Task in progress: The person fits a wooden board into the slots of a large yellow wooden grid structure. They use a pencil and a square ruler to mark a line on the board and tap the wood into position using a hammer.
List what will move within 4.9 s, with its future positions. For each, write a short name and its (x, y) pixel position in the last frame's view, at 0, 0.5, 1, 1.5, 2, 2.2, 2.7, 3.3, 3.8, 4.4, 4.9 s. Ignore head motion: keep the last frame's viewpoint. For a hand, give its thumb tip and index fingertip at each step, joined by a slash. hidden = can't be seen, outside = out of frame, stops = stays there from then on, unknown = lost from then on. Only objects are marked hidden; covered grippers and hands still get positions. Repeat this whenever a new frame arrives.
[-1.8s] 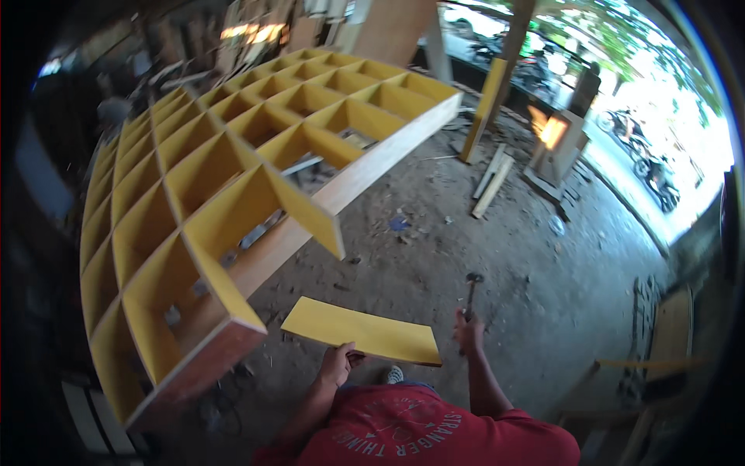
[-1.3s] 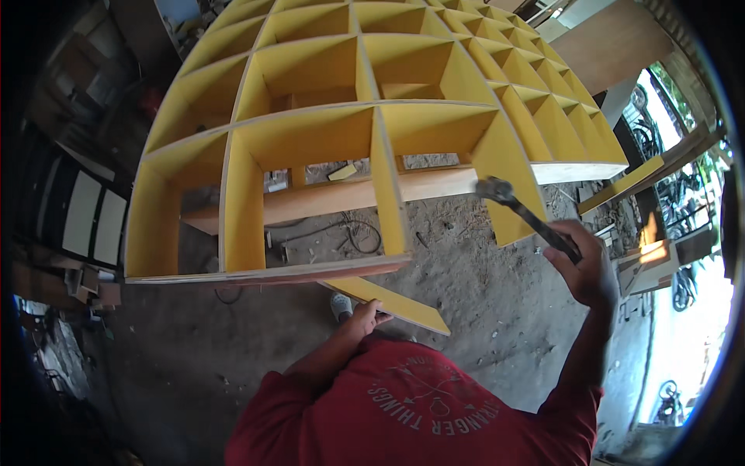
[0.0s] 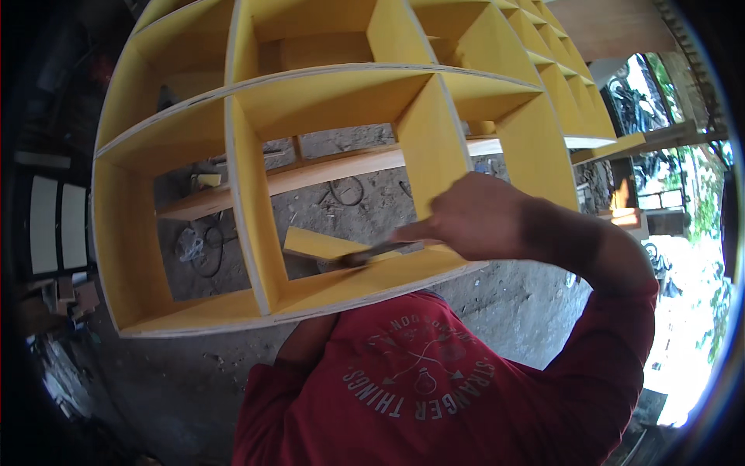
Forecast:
plywood board with one yellow face: (335, 249) (336, 243) (343, 256) (353, 250) (430, 274) (466, 282) (519, 271) (521, 232) (511, 209) (504, 208) (503, 212)
ball-peen hammer: (382, 248) (403, 244) (396, 221) (578, 210) (519, 281) (525, 279) (607, 273) (615, 230) (609, 204) (600, 212) (600, 214)
left hand: (344, 262)/(348, 259) (349, 253)/(353, 249) (344, 265)/(349, 263) (353, 256)/(358, 255) (414, 273)/(419, 273) (441, 276)/(447, 276) (463, 267)/(456, 263) (433, 251)/(434, 242) (410, 246)/(404, 234) (404, 243)/(398, 234) (405, 242)/(404, 240)
right hand: (446, 235)/(431, 232) (455, 231)/(441, 228) (495, 236)/(473, 209) (561, 269)/(563, 252) (506, 315)/(514, 302) (513, 312)/(524, 297) (574, 294)/(582, 283) (594, 236)/(596, 221) (581, 202)/(585, 204) (572, 201)/(578, 207) (573, 203)/(579, 209)

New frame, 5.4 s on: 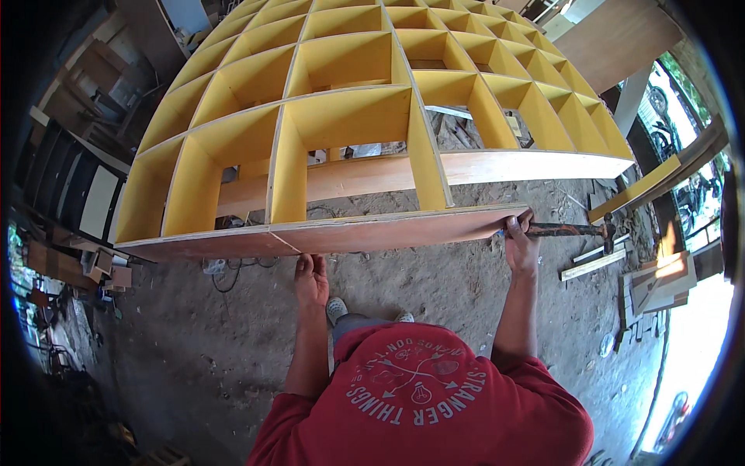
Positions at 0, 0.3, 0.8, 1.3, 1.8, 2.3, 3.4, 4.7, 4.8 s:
plywood board with one yellow face: (402, 232) (398, 232) (403, 229) (397, 231) (398, 248) (403, 264) (400, 261) (410, 237) (413, 236)
left hand: (305, 257)/(306, 251) (301, 258)/(302, 251) (306, 256)/(307, 250) (302, 258)/(303, 250) (298, 270)/(296, 261) (290, 276)/(294, 268) (290, 278)/(290, 269) (309, 262)/(311, 257) (313, 263)/(316, 257)
right hand: (510, 218)/(524, 227) (507, 218)/(521, 227) (511, 218)/(522, 225) (508, 217)/(520, 227) (508, 227)/(516, 234) (506, 237)/(520, 242) (503, 234)/(518, 241) (515, 223)/(519, 224) (519, 224)/(519, 214)

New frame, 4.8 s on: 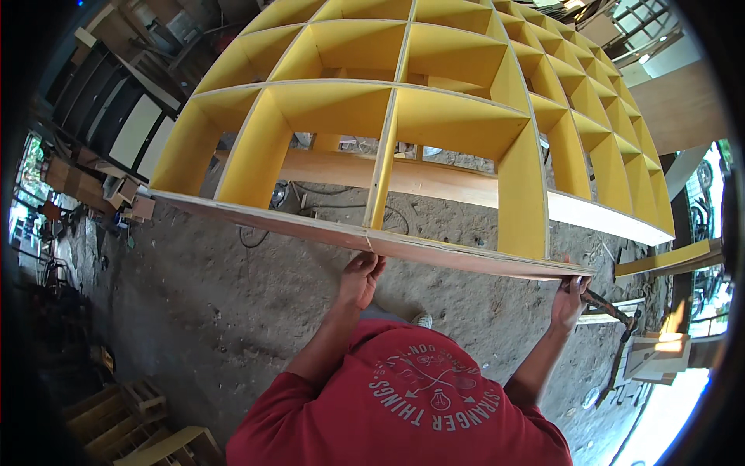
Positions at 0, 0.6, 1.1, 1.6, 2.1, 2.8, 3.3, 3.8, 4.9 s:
plywood board with one yellow face: (483, 261) (483, 315) (457, 347) (366, 359) (300, 342) (159, 258) (158, 179) (201, 137) (221, 108)
ball-peen hammer: (604, 305) (582, 387) (513, 430) (448, 411) (418, 392) (220, 284) (201, 204) (203, 217) (217, 117)
left hand: (372, 257)/(375, 252) (383, 279)/(388, 270) (372, 309)/(376, 306) (305, 349)/(313, 337) (230, 321)/(239, 313) (124, 253)/(132, 247) (111, 205)/(126, 197) (150, 146)/(167, 146) (201, 69)/(219, 81)
right hand: (577, 277)/(579, 268) (565, 356)/(571, 348) (500, 408)/(498, 404) (429, 396)/(426, 398) (377, 378)/(378, 389) (181, 277)/(186, 290) (163, 221)/(172, 225) (166, 218)/(173, 219) (177, 134)/(181, 128)

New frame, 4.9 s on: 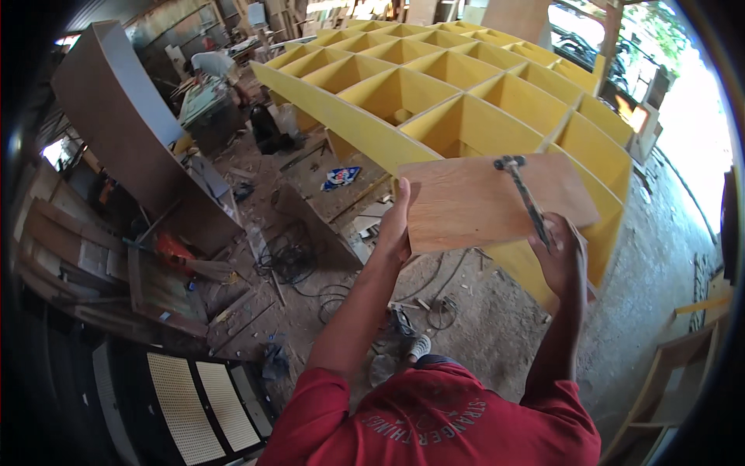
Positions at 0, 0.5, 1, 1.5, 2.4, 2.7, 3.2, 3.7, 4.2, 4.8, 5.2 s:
plywood board with one yellow face: (495, 200) (496, 216) (522, 233) (504, 213) (494, 197) (494, 197) (504, 199) (493, 193) (571, 110) (574, 93) (623, 122)
ball-peen hammer: (526, 198) (537, 211) (564, 238) (542, 213) (526, 203) (526, 203) (528, 199) (591, 170) (565, 152) (578, 156) (579, 157)
dark green pencil: hidden hidden hidden hidden (331, 219) (477, 284) (549, 233) (609, 202) (583, 168) (594, 181) (641, 144)
left hand: (403, 181)/(428, 188) (347, 188)/(354, 195) (330, 157)/(328, 157) (332, 159)/(330, 161) (327, 200)/(333, 195) (425, 275)/(434, 264) (398, 203)/(398, 204) (400, 236)/(402, 221) (440, 305)/(407, 264) (534, 311)/(512, 269) (594, 235)/(586, 262)
right hand: (537, 239)/(549, 218) (535, 246)/(550, 223) (545, 269)/(568, 257) (501, 243)/(524, 242) (421, 254)/(432, 213) (471, 283)/(480, 260) (537, 236)/(555, 236) (597, 206)/(601, 219) (585, 175)/(586, 178) (600, 190)/(593, 176) (638, 145)/(625, 133)

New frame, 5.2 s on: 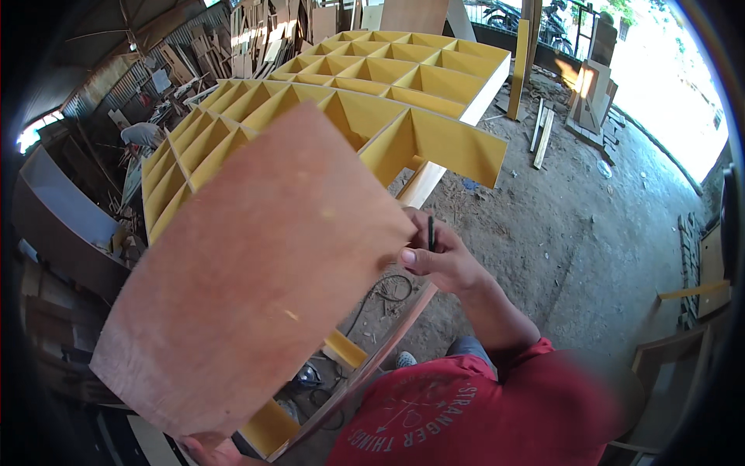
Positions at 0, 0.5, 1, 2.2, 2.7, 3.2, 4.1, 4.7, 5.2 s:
plywood board with one yellow face: (256, 280) (450, 228) (483, 218) (473, 215) (479, 216) (498, 206) (483, 240) (485, 235) (494, 238)
dark green pencil: (431, 233) (548, 173) (534, 170) (518, 163) hidden hidden hidden hidden (501, 134)
left hand: (179, 432)/(197, 442) (448, 370)/(400, 317) (459, 274)/(452, 269) (442, 281)/(438, 278) (440, 290)/(436, 286) (447, 287)/(440, 285) (494, 214)/(487, 215) (488, 214)/(484, 210) (505, 203)/(488, 204)
right hand: (399, 255)/(384, 222) (536, 188)/(525, 170) (525, 185)/(523, 167) (506, 174)/(506, 159) (506, 174)/(505, 151) (512, 166)/(508, 148) (507, 179)/(500, 157) (515, 146)/(494, 143) (506, 128)/(485, 143)

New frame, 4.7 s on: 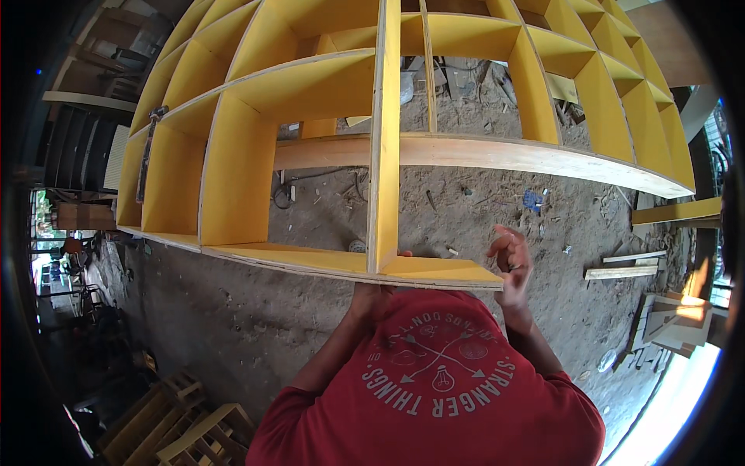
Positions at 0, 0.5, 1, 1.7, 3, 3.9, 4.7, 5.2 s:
plywood board with one yellow face: (359, 267) (354, 278) (365, 276) (378, 210) (379, 244) (380, 241) (385, 250) (363, 281)
dark green pencil: hidden (514, 237) (496, 227) hidden (499, 229) (533, 186) (490, 137) (524, 214)
left hand: (375, 262)/(394, 252) (388, 283)/(398, 254) (402, 276)/(410, 258) (410, 241)/(416, 233) (402, 256)/(404, 248) (376, 250)/(373, 240) (334, 248)/(331, 237) (307, 259)/(317, 249)
right hand: (498, 271)/(502, 226) (520, 245)/(494, 210) (507, 230)/(478, 209) (541, 265)/(542, 256) (530, 265)/(507, 234) (541, 198)/(539, 176) (517, 138)/(489, 122) (549, 236)/(529, 207)

